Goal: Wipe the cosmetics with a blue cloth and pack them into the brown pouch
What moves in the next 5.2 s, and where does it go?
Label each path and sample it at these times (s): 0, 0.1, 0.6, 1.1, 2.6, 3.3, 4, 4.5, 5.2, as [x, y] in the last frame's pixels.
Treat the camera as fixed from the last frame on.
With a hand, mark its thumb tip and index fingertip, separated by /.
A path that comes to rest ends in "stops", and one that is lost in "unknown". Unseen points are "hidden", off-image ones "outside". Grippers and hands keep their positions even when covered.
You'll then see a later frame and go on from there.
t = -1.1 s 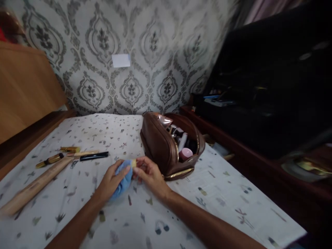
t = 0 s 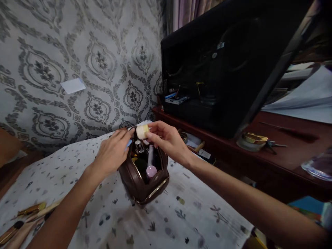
blue cloth: [129, 143] [127, 145] [117, 151] [119, 147] [116, 143] [114, 144] [114, 143] [111, 157] [107, 213]
small cream-capped bottle: [142, 131] [139, 130] [134, 135] [135, 136] hidden [135, 140] stops
brown leather pouch: [144, 168] [144, 168] [144, 166] [144, 167] [142, 166] [141, 167] [141, 163] stops
left hand: [124, 145]/[133, 133] [122, 146]/[133, 138] [119, 147]/[129, 143] [116, 146]/[122, 146] [113, 147]/[126, 142] [111, 148]/[125, 141] [114, 148]/[125, 141] [109, 156]/[118, 142] [109, 207]/[116, 199]
right hand: [145, 134]/[144, 131] [141, 132]/[140, 128] [134, 134]/[134, 134] [136, 136]/[135, 135] [132, 143]/[133, 148] [148, 171]/[146, 168] [149, 149]/[145, 154] [149, 147]/[142, 154] unknown

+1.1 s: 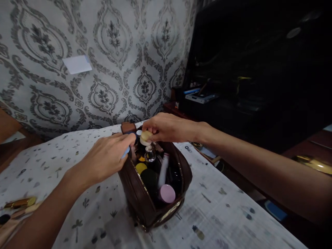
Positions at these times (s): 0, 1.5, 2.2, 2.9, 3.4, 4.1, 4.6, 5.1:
blue cloth: [126, 152] [122, 147] [120, 146] [119, 146] [113, 167] [102, 237] [100, 240] [93, 222]
brown leather pouch: [155, 180] [152, 180] [151, 179] [151, 175] stops
left hand: [121, 151]/[130, 151] [117, 152]/[135, 146] [115, 152]/[133, 143] [119, 153]/[134, 144] [112, 163]/[125, 145] [105, 229]/[115, 217] [104, 231]/[113, 221] [100, 206]/[111, 194]
right hand: [149, 139]/[148, 138] [145, 151]/[144, 158] [162, 192]/[159, 186] [166, 161]/[159, 168] [166, 159]/[155, 167] unknown

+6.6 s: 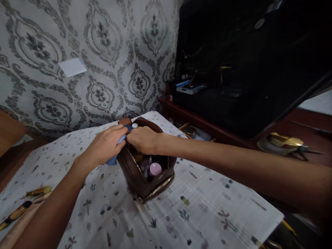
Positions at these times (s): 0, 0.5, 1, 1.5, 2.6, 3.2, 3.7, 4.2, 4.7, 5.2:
blue cloth: [115, 154] [120, 147] [121, 146] [111, 173] [117, 204] stops
slim white tube: hidden hidden hidden hidden hidden [146, 128] [143, 126] [136, 131] [140, 133] [136, 133]
left hand: [123, 139]/[126, 140] [123, 134]/[128, 128] [125, 135]/[129, 127] [112, 167]/[121, 156] [121, 196]/[126, 194] stops
right hand: [134, 142]/[133, 143] [140, 142]/[139, 142] [141, 145]/[138, 144] [144, 149]/[143, 154] unknown

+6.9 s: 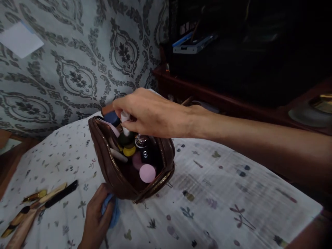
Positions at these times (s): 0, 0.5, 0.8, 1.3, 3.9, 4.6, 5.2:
blue cloth: [110, 208] [109, 208] [109, 208] [109, 208] hidden [90, 235] outside
slim white tube: [125, 123] [124, 121] [119, 143] hidden hidden hidden hidden
gold and black cosmetic bottle: hidden hidden hidden hidden hidden [98, 216] [97, 228]
right hand: [128, 120]/[121, 119] [124, 117]/[116, 114] [121, 137]/[118, 140] [128, 151]/[117, 154] outside/[83, 225] [91, 235]/[92, 229] [103, 236]/[98, 228]

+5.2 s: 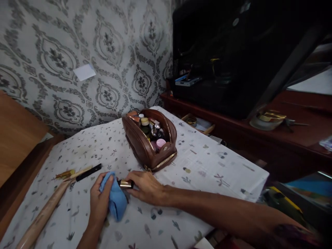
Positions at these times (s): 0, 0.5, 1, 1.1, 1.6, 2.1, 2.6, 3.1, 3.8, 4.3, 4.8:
blue cloth: [115, 197] [115, 196] [122, 202] [125, 203] [123, 204] [120, 209] [136, 153] [139, 152] [138, 152] [135, 155] [118, 179]
gold and black cosmetic bottle: [125, 184] [124, 182] [122, 179] [125, 176] [126, 181] [134, 179] [172, 119] [151, 131] [143, 133] hidden hidden
left hand: [113, 174]/[112, 174] [108, 175]/[112, 172] [116, 177]/[120, 174] [122, 180]/[126, 175] [119, 180]/[120, 187] [124, 169]/[126, 176] [140, 155]/[148, 142] [139, 155]/[149, 141] [138, 156]/[149, 141] [138, 160]/[146, 143] [121, 174]/[124, 166]
right hand: [129, 190]/[126, 185] [130, 190]/[127, 186] [127, 190]/[126, 182] [127, 188]/[126, 181] [122, 182]/[123, 177] [142, 180]/[134, 175] [176, 118]/[174, 117] [154, 133]/[152, 132] [149, 134]/[144, 137] [151, 122]/[154, 130] [151, 133]/[149, 138]

